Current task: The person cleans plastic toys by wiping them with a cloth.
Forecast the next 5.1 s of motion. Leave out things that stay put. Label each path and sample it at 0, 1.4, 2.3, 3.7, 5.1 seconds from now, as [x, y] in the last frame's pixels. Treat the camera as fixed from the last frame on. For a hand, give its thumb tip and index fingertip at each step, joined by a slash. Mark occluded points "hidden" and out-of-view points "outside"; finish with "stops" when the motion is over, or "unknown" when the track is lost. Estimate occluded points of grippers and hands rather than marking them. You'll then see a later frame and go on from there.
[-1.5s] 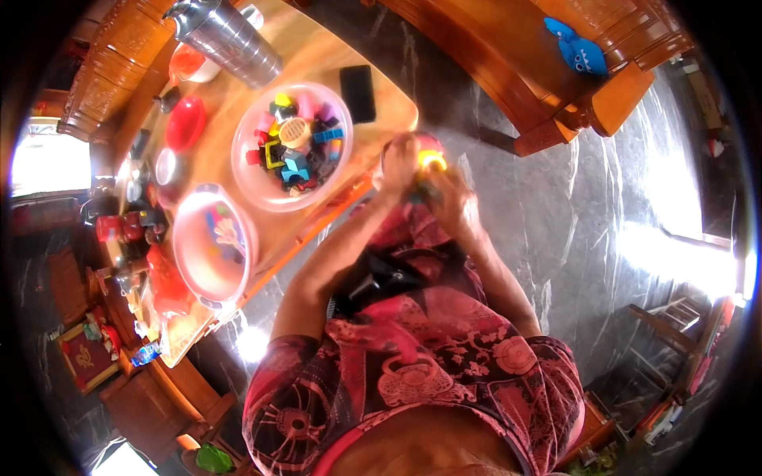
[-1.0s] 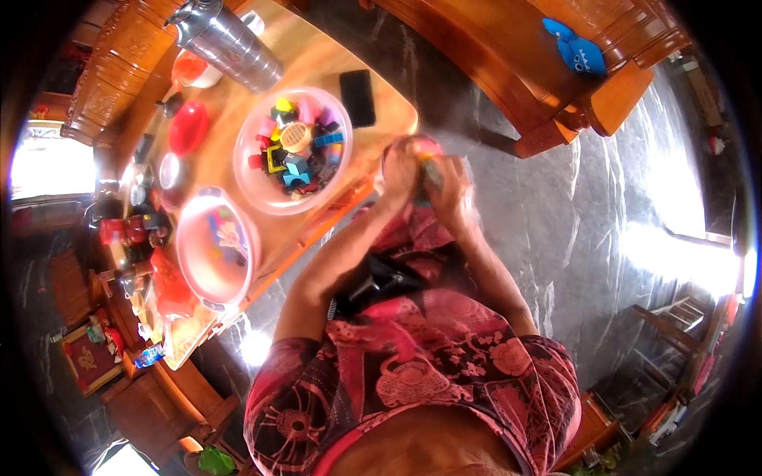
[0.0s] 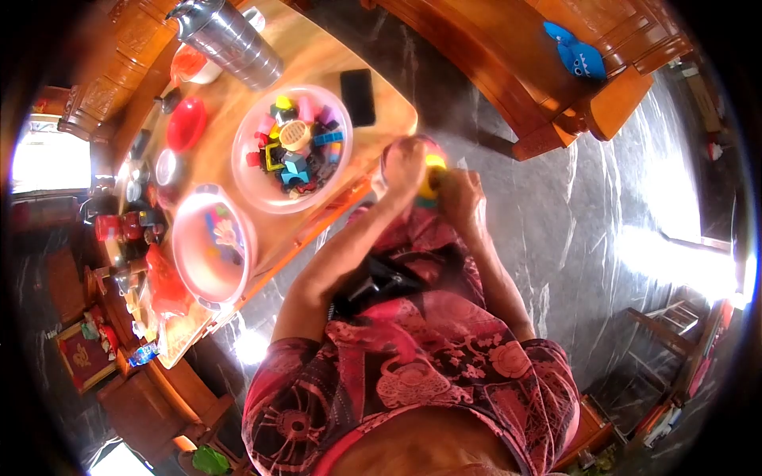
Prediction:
yellow ring toy with red and teal ends: [430, 176] [432, 171] [421, 161] [424, 178] [427, 180]
grey-green cloth: [437, 178] [427, 205] [412, 192] [432, 158] [440, 167]
right hand: [442, 186]/[447, 171] [428, 202]/[430, 187] [413, 196]/[406, 175] [432, 145]/[435, 139] [446, 154]/[450, 148]

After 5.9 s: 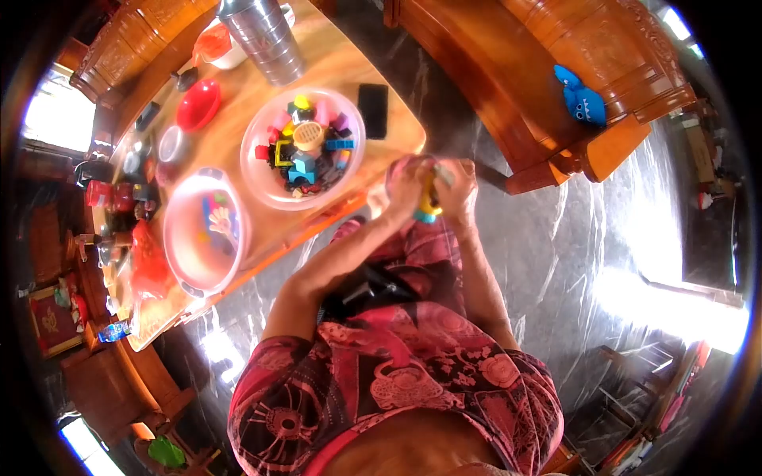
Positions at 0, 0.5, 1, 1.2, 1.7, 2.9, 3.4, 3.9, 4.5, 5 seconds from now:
yellow ring toy with red and teal ends: [429, 196] [432, 200] [439, 208] [437, 210] [459, 214] [447, 211] [443, 193] [453, 211] [442, 203] [447, 199]
grey-green cloth: [443, 178] [453, 189] [473, 196] [476, 195] [502, 191] [495, 198] [487, 204] [495, 204] [474, 212] [481, 209]
left hand: [423, 173]/[428, 158] [425, 169]/[430, 167] [436, 175]/[438, 172] [439, 173]/[443, 172] [467, 217]/[470, 193] [454, 209]/[455, 187] [431, 171]/[436, 159] [451, 190]/[463, 179] [425, 173]/[435, 169] [441, 178]/[448, 173]
right hand: [439, 177]/[442, 163] [453, 189]/[457, 181] [468, 197]/[477, 179] [463, 195]/[472, 177] [503, 178]/[505, 170] [480, 195]/[490, 179] [477, 207]/[489, 184] [479, 201]/[491, 182] [473, 202]/[474, 189] [466, 202]/[480, 189]

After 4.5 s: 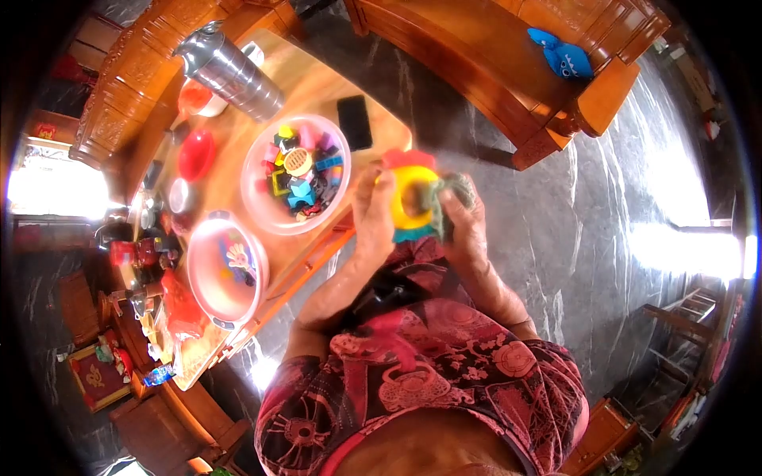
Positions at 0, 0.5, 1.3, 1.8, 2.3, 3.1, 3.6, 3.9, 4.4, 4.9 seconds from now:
yellow ring toy with red and teal ends: [412, 198] [415, 193] [416, 185] [424, 202] [433, 197] [438, 188] [434, 201] [433, 191] stops
grey-green cloth: [448, 199] [456, 194] [440, 196] [450, 190] [454, 189] [460, 176] [449, 188] [454, 178] [463, 170] [452, 179]
left hand: [387, 173]/[397, 166] [402, 174]/[411, 167] [413, 187]/[414, 176] [417, 188]/[413, 174] [425, 198]/[423, 185] [433, 208]/[424, 185] [432, 206]/[423, 187] [433, 211]/[423, 189] [440, 220]/[428, 197] [430, 209]/[426, 204]
right hand: [442, 190]/[443, 176] [437, 191]/[451, 174] [421, 192]/[431, 175] [433, 193]/[447, 166] [436, 189]/[449, 164] [439, 182]/[453, 158] [439, 183]/[449, 159] [438, 179]/[454, 162] [437, 182]/[452, 164] [431, 189]/[455, 163]

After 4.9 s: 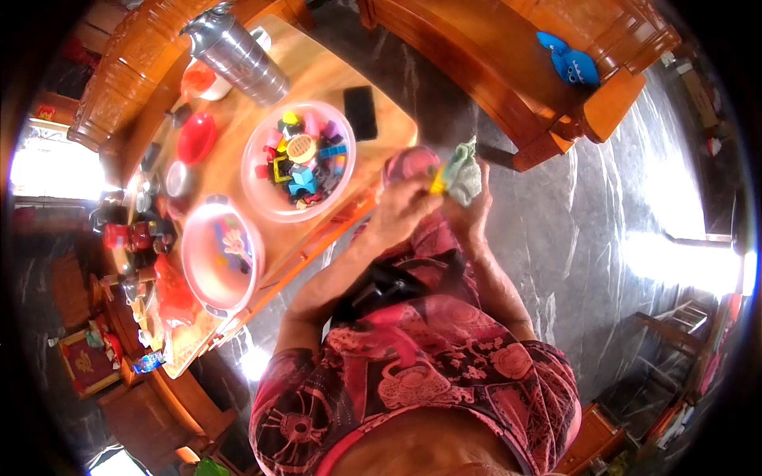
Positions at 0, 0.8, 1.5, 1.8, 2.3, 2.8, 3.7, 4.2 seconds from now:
yellow ring toy with red and teal ends: [439, 183] [431, 171] [446, 187] [437, 188] [429, 178] [419, 203] [428, 185] [430, 188]
grey-green cloth: [462, 174] [470, 184] [470, 182] [461, 183] [451, 177] [433, 181] [423, 213] hidden
left hand: [438, 202]/[434, 197] [422, 184]/[423, 182] [445, 193]/[430, 169] [436, 192]/[439, 176] [438, 192]/[435, 169] [417, 166]/[429, 182] [428, 208]/[425, 153] [431, 214]/[428, 159]
right hand: [440, 182]/[465, 158] [452, 195]/[471, 155] [441, 186]/[450, 164] [435, 187]/[450, 165] [424, 189]/[434, 160] [426, 175]/[437, 149] [419, 185]/[406, 173] [420, 192]/[418, 171]

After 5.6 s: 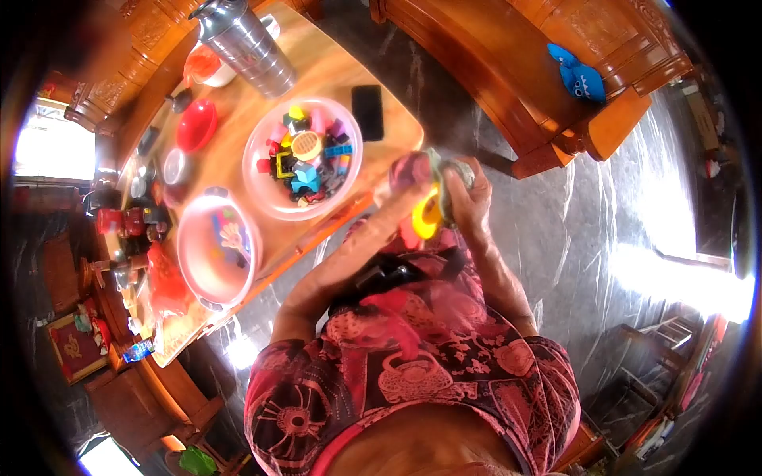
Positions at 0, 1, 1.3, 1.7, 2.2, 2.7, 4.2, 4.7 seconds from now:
yellow ring toy with red and teal ends: [426, 214] [413, 181] [415, 198] [414, 194] [412, 176] [416, 196] [413, 191] [415, 178]
grey-green cloth: [450, 181] [418, 210] [436, 194] [437, 190] [412, 214] [431, 167] [440, 186] [412, 214]
left hand: [426, 186]/[445, 198] [391, 168]/[414, 167] [411, 175]/[426, 159] [402, 175]/[420, 164] [387, 167]/[411, 159] [403, 182]/[418, 171] [393, 167]/[416, 162] [383, 165]/[412, 170]
right hand: [447, 172]/[446, 166] [418, 209]/[426, 190] [438, 190]/[443, 166] [434, 186]/[441, 171] [410, 212]/[419, 196] [428, 167]/[438, 154] [438, 183]/[442, 173] [407, 218]/[416, 204]

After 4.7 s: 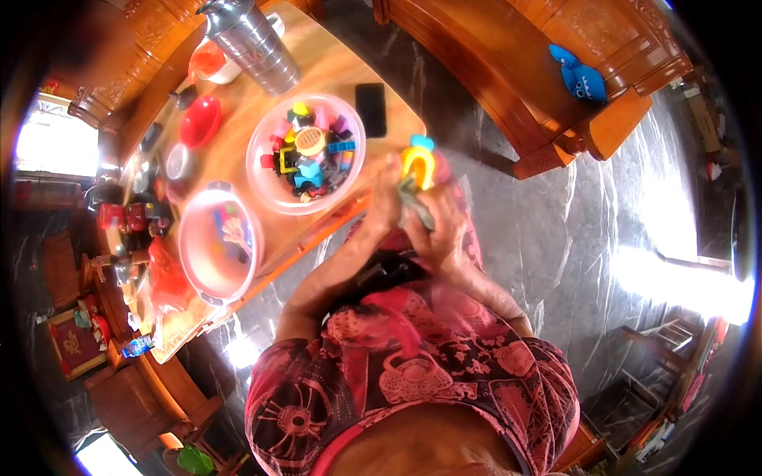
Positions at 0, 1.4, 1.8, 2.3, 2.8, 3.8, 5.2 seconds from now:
yellow ring toy with red and teal ends: [418, 169] [415, 184] [417, 183] [420, 185] [311, 176] [229, 259] [229, 259]
grey-green cloth: [414, 203] [440, 192] [433, 192] [418, 229] [437, 216] [433, 217] [426, 192]
beige round toy with grid top: [310, 140] [310, 140] [310, 140] [310, 140] [310, 140] [310, 140] [394, 199]
left hand: [386, 156]/[415, 163] [398, 168]/[413, 160] [400, 162]/[421, 163] [411, 173]/[426, 162] [282, 174]/[300, 162] [276, 168]/[254, 164] [403, 215]/[391, 167]
right hand: [410, 208]/[419, 194] [439, 192]/[445, 180] [437, 195]/[439, 181] [428, 211]/[421, 198] [460, 197]/[434, 184] [460, 197]/[437, 192] [418, 193]/[424, 171]

